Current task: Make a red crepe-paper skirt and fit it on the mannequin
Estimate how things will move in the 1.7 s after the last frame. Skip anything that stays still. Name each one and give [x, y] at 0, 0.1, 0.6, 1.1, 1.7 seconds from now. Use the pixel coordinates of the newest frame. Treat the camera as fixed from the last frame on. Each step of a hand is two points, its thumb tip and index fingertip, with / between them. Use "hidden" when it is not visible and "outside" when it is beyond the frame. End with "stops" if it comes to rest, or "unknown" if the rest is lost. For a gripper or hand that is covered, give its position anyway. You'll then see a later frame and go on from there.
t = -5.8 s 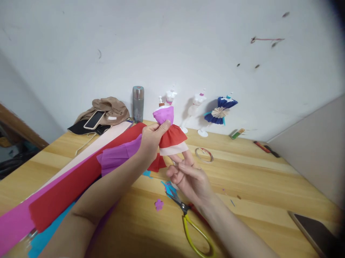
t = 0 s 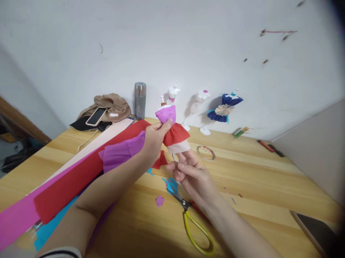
right hand: [175, 163]/[174, 137] [176, 164]/[176, 136] [178, 165]/[177, 136] [178, 164]/[180, 136] [183, 161]/[180, 140]

